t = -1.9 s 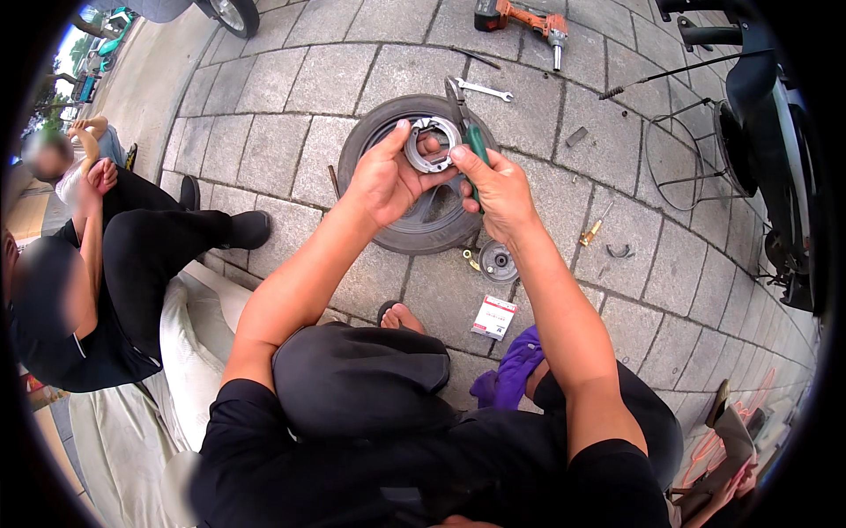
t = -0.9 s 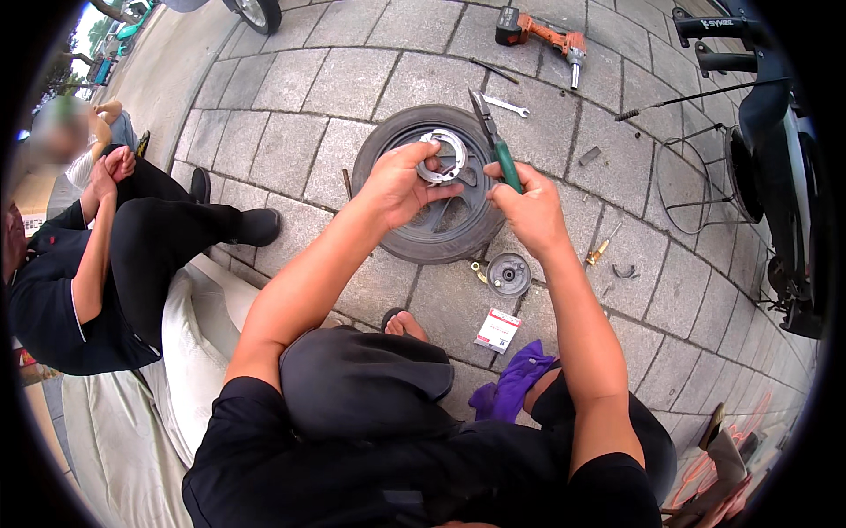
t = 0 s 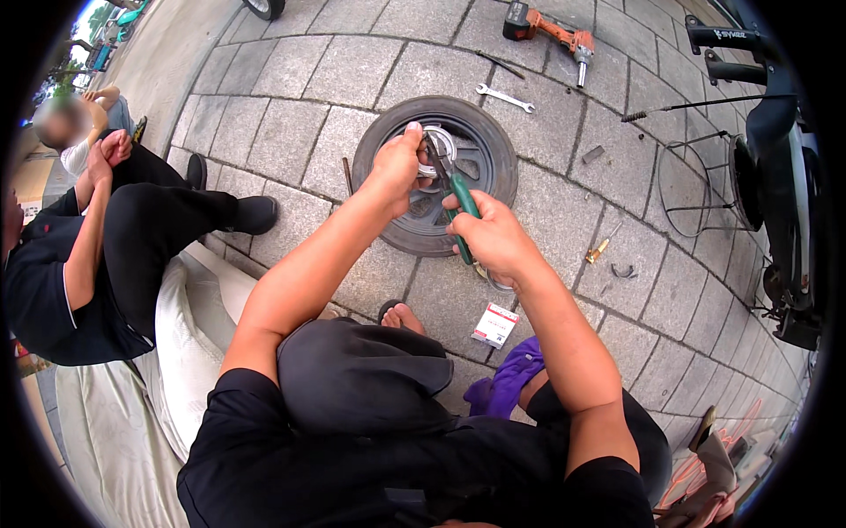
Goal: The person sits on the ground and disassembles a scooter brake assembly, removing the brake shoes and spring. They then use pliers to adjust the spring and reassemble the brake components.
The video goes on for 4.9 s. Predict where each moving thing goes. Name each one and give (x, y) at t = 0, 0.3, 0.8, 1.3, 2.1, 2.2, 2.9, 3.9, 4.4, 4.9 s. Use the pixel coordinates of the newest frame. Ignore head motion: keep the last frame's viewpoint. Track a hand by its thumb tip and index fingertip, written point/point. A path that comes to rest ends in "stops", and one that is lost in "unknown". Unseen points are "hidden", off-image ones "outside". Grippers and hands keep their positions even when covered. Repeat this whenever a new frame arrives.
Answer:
silver brake shoe ring: (434, 150) (435, 150) (435, 147) (432, 144) (428, 147) (428, 147) (437, 153) (442, 176) stops
green-handled pliers: (455, 186) (456, 185) (457, 182) (454, 183) (455, 184) (454, 184) (467, 179) (471, 201) stops
left hand: (415, 125)/(428, 147) (415, 124)/(427, 148) (416, 121)/(428, 144) (410, 119)/(422, 140) (406, 123)/(420, 141) (406, 123)/(425, 138) (416, 126)/(435, 145) (433, 151)/(447, 161) (429, 147)/(445, 154) (429, 154)/(442, 153)
right hand: (455, 224)/(447, 210) (458, 223)/(450, 208) (463, 223)/(458, 210) (459, 219)/(458, 211) (468, 225)/(470, 203) (471, 225)/(472, 202) (485, 219)/(485, 207) (509, 233)/(500, 219) (487, 245)/(491, 217) (490, 241)/(486, 218)

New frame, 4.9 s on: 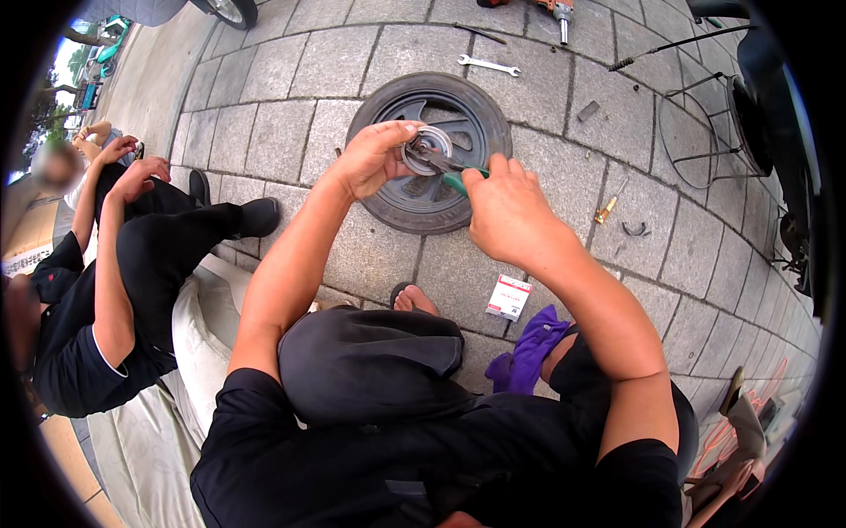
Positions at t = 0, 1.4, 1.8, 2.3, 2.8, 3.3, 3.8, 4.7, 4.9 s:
silver brake shoe ring: (428, 150) (416, 131) (452, 135) (452, 149) (453, 134) (466, 153) (464, 158) (455, 151) (455, 152)
green-handled pliers: (456, 172) (494, 123) (502, 104) (488, 103) (523, 137) (518, 162) (514, 167) (508, 175) (506, 174)
left hand: (415, 130)/(429, 128) (404, 118)/(418, 114) (438, 126)/(454, 122) (437, 148)/(447, 143) (438, 137)/(447, 132) (453, 154)/(461, 146) (454, 165)/(461, 155) (446, 156)/(448, 153) (446, 157)/(447, 153)
right hand: (487, 210)/(481, 187) (476, 165)/(487, 159) (473, 136)/(493, 134) (472, 148)/(492, 142) (582, 160)/(549, 134) (570, 178)/(542, 162) (564, 180)/(535, 166) (570, 198)/(543, 176) (562, 197)/(540, 178)

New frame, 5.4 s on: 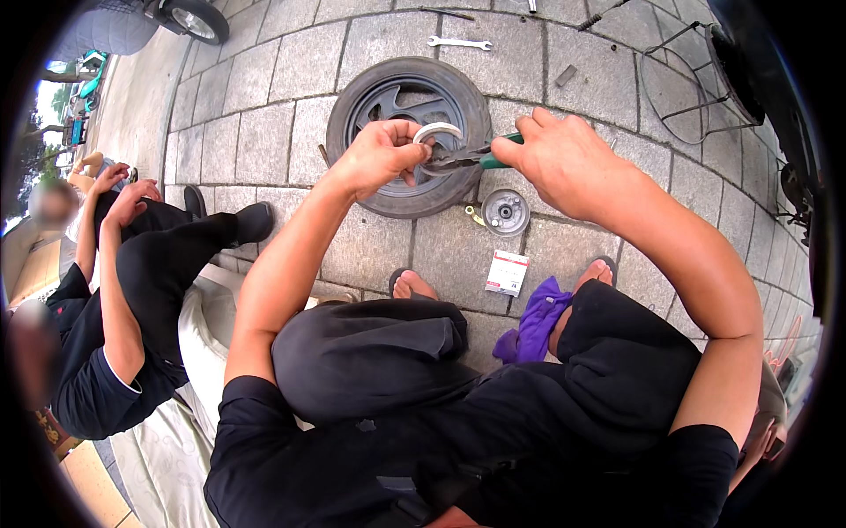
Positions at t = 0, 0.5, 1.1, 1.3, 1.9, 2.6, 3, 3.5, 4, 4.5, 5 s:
silver brake shoe ring: (438, 147) (439, 145) (441, 148) (441, 149) (438, 149) (437, 155) (439, 157) (438, 158) (440, 166) (442, 144) (436, 126)
green-handled pliers: (484, 156) (484, 155) (484, 161) (484, 162) (482, 163) (479, 170) (480, 169) (478, 172) (477, 177) (527, 177) (526, 163)
left hand: (428, 150)/(432, 145) (431, 148)/(435, 145) (432, 153)/(436, 148) (430, 152)/(435, 148) (428, 153)/(434, 148) (427, 159)/(434, 154) (429, 160)/(435, 156) (429, 163)/(433, 158) (430, 168)/(434, 164) (432, 152)/(435, 150) (426, 135)/(429, 133)
right hand: (539, 168)/(517, 154) (544, 171)/(506, 150) (540, 183)/(518, 167) (540, 184)/(521, 166) (537, 186)/(522, 165) (530, 192)/(519, 174) (530, 197)/(518, 178) (525, 203)/(515, 182) (527, 203)/(514, 183) (567, 198)/(548, 190) (556, 195)/(543, 188)

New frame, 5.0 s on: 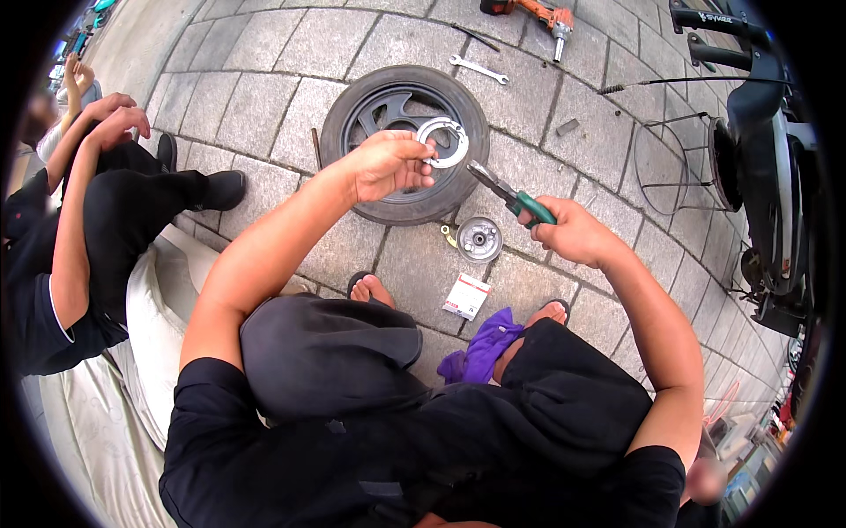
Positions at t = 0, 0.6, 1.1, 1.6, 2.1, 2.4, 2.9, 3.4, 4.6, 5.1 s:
silver brake shoe ring: (442, 143) (445, 131) (445, 131) (454, 129) (462, 112) (463, 103) (478, 120) (467, 115) (461, 146) (457, 125)
green-handled pliers: (516, 199) (519, 191) (527, 213) (539, 184) (526, 207) (526, 163) (520, 107) (506, 93) (483, 108) (545, 74)
left hand: (430, 148)/(433, 147) (433, 138)/(439, 131) (436, 140)/(438, 130) (440, 135)/(449, 127) (448, 124)/(455, 116) (452, 118)/(457, 109) (487, 139)/(482, 126) (487, 133)/(474, 119) (466, 106)/(480, 127) (437, 87)/(457, 92)
right hand: (536, 234)/(525, 226) (534, 227)/(524, 216) (542, 237)/(541, 228) (550, 211)/(544, 186) (534, 229)/(530, 224) (522, 200)/(519, 189) (510, 136)/(502, 133) (494, 131)/(493, 127) (490, 136)/(502, 147) (553, 140)/(531, 109)

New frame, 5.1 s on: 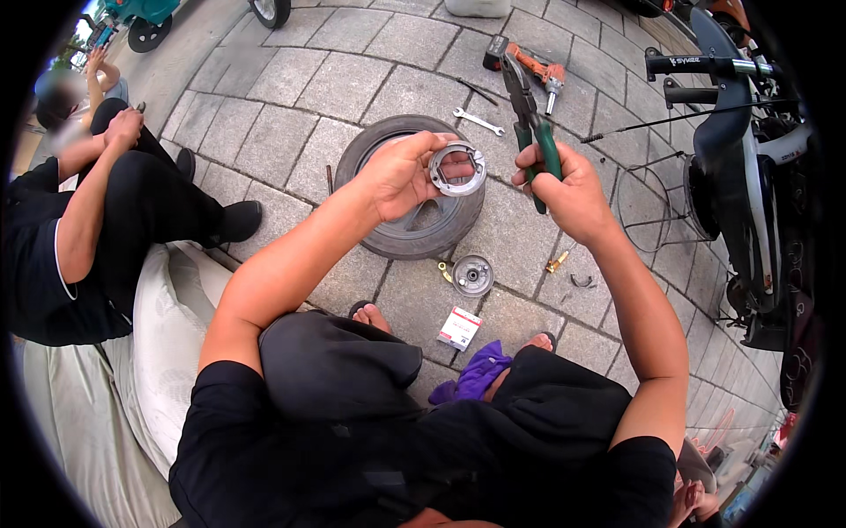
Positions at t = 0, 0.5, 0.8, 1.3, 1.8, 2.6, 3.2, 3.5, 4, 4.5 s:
silver brake shoe ring: (457, 169) (437, 146) (434, 142) (430, 141) (430, 139) (428, 134) (425, 133) (425, 131) (421, 125) (408, 132)
green-handled pliers: (531, 127) (476, 195) (467, 184) (459, 178) (453, 180) (443, 177) (438, 176) (437, 173) (426, 171) (431, 175)
left hand: (443, 136)/(459, 141) (422, 117)/(423, 120) (422, 116)/(426, 122) (413, 115)/(421, 121) (410, 116)/(419, 120) (405, 109)/(414, 115) (402, 109)/(408, 111) (403, 109)/(412, 108) (398, 102)/(410, 106) (393, 107)/(409, 105)
right hand: (536, 183)/(519, 157) (495, 234)/(480, 201) (478, 226)/(465, 198) (468, 218)/(456, 190) (462, 220)/(456, 190) (446, 218)/(446, 185) (440, 216)/(448, 180) (439, 212)/(447, 178) (422, 208)/(435, 176) (438, 213)/(440, 180)

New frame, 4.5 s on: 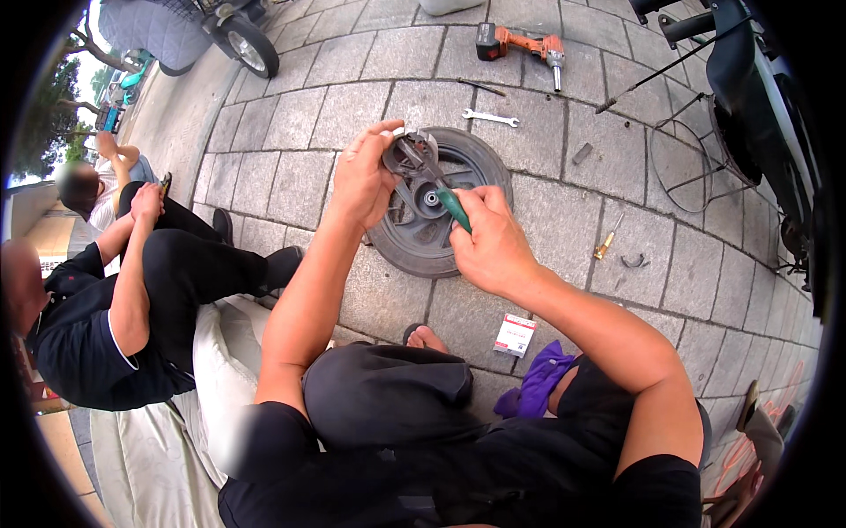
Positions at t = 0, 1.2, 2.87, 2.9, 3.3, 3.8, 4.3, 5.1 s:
left hand: (386, 134)/(404, 127) (397, 131)/(413, 124) (403, 141)/(419, 133) (404, 141)/(419, 133) (403, 142)/(418, 134) stops
right hand: (460, 230)/(455, 195) (470, 225)/(462, 194) (480, 226)/(473, 204) (481, 226)/(473, 204) (484, 222)/(475, 198) (480, 219)/(468, 193) (478, 220)/(466, 197) (475, 224)/(465, 193)

